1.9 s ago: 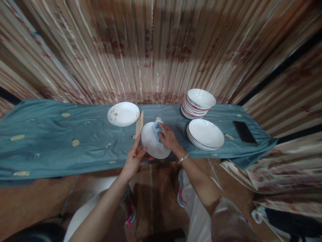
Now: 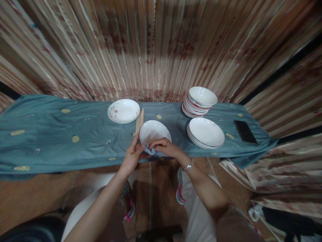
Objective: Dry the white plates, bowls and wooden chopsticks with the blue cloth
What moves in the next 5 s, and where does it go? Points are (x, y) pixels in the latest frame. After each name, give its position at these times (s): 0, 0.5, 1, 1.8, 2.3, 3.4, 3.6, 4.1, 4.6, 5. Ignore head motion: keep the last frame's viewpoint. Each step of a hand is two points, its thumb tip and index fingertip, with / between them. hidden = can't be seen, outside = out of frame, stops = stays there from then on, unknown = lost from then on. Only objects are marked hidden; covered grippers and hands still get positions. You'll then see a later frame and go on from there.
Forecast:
white plate with dark rim: (155, 138) (155, 138) (158, 131) (190, 124) (206, 129) stops
blue cloth: (153, 151) (162, 147) (176, 133) (208, 141) (224, 144) (223, 144) (226, 144) (195, 150) (151, 149) (140, 132)
left hand: (147, 144)/(139, 133) (147, 144)/(138, 132) (148, 138)/(142, 127) (181, 133)/(173, 123) (197, 135)/(190, 126) (197, 136)/(189, 127) (197, 136)/(190, 127) (184, 135)/(177, 126) (142, 133)/(136, 126) (126, 129)/(124, 125)
right hand: (155, 149)/(149, 152) (164, 146)/(160, 151) (181, 130)/(175, 129) (211, 130)/(207, 125) (227, 134)/(224, 130) (225, 135)/(226, 131) (230, 133)/(230, 130) (194, 136)/(189, 134) (150, 137)/(146, 137) (134, 120)/(139, 121)

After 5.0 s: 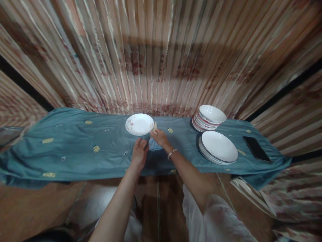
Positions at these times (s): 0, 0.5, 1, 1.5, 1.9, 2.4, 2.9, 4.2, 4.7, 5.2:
blue cloth: (154, 144) (150, 140) (152, 139) (165, 154) (185, 148) (177, 150) (175, 148) (168, 141) (175, 142) (180, 152)
white plate with flower pattern: (139, 124) (140, 125) (142, 125) (152, 134) (166, 144) (174, 150) (172, 149) (177, 148) stops
right hand: (150, 132)/(153, 133) (149, 131)/(152, 131) (153, 129)/(154, 130) (165, 141)/(163, 142) (191, 139)/(187, 138) (181, 150)/(177, 143) (179, 153)/(173, 148) (170, 149)/(166, 137) (177, 150)/(173, 140) (183, 156)/(179, 154)

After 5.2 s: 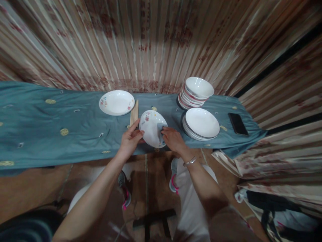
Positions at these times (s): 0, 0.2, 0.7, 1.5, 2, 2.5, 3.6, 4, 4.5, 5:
blue cloth: (161, 132) (163, 139) (148, 136) (157, 127) (160, 145) (150, 140) (161, 122) (165, 128) (166, 142) (158, 150)
right hand: (164, 135)/(160, 134) (163, 140)/(158, 139) (152, 140)/(143, 135) (157, 129)/(154, 124) (158, 141)/(156, 140) (150, 137)/(143, 130) (164, 120)/(163, 114) (167, 128)/(166, 124) (168, 141)/(163, 141) (158, 146)/(151, 142)

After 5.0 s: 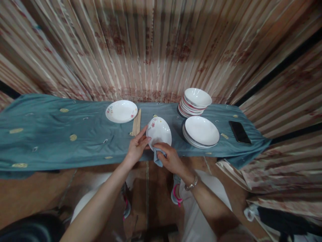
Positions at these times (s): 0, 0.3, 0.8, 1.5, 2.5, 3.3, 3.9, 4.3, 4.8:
blue cloth: (158, 157) (155, 155) (153, 140) (160, 139) (168, 146) (181, 127) (159, 124) (154, 120) (150, 122)
white plate with flower pattern: (159, 134) (160, 134) (161, 134) (160, 136) (158, 135) (155, 135) (154, 131) (149, 129) (143, 129)
left hand: (152, 138)/(147, 126) (151, 136)/(150, 127) (153, 137)/(152, 128) (156, 141)/(150, 127) (153, 139)/(145, 125) (154, 136)/(150, 140) (143, 131)/(143, 134) (139, 127)/(139, 128) (131, 126)/(134, 128)
right hand: (158, 153)/(151, 148) (153, 151)/(150, 144) (154, 138)/(151, 128) (159, 142)/(160, 133) (162, 148)/(159, 146) (178, 133)/(178, 121) (146, 134)/(146, 121) (142, 130)/(141, 117) (146, 127)/(147, 114)

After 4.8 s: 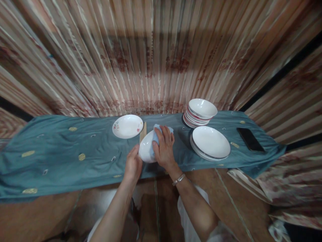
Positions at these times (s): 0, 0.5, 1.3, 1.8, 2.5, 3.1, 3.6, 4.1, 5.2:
blue cloth: (159, 138) (160, 140) (171, 142) (168, 139) (161, 138) (166, 143) (166, 146) (168, 149) (159, 149)
white plate with flower pattern: (152, 146) (150, 145) (162, 144) (158, 147) (160, 147) (155, 146) (154, 149) (152, 148) (158, 148)
left hand: (141, 144)/(143, 145) (138, 145)/(142, 144) (151, 149)/(153, 146) (148, 146)/(149, 145) (147, 145)/(150, 142) (143, 145)/(145, 144) (142, 146)/(145, 145) (135, 145)/(137, 139) (147, 144)/(150, 143)
right hand: (155, 143)/(155, 129) (162, 139)/(163, 128) (176, 132)/(173, 127) (169, 137)/(168, 127) (151, 150)/(149, 139) (170, 136)/(168, 130) (167, 138)/(165, 135) (171, 144)/(167, 139) (156, 165)/(150, 155)

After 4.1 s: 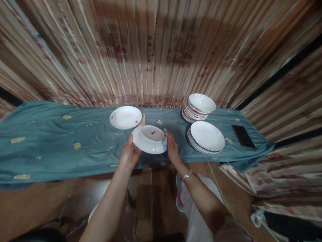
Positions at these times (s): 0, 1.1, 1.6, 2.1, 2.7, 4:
blue cloth: (165, 141) (157, 140) (157, 137) (161, 132) (163, 134) (173, 136)
white plate with flower pattern: (149, 139) (156, 140) (159, 139) (163, 139) (163, 141) (167, 142)
left hand: (133, 136)/(135, 130) (145, 135)/(149, 134) unknown
right hand: (169, 136)/(165, 131) (154, 156)/(147, 146) (151, 154)/(146, 143) (152, 145)/(150, 133) (162, 138)/(159, 126) (174, 129)/(169, 123)

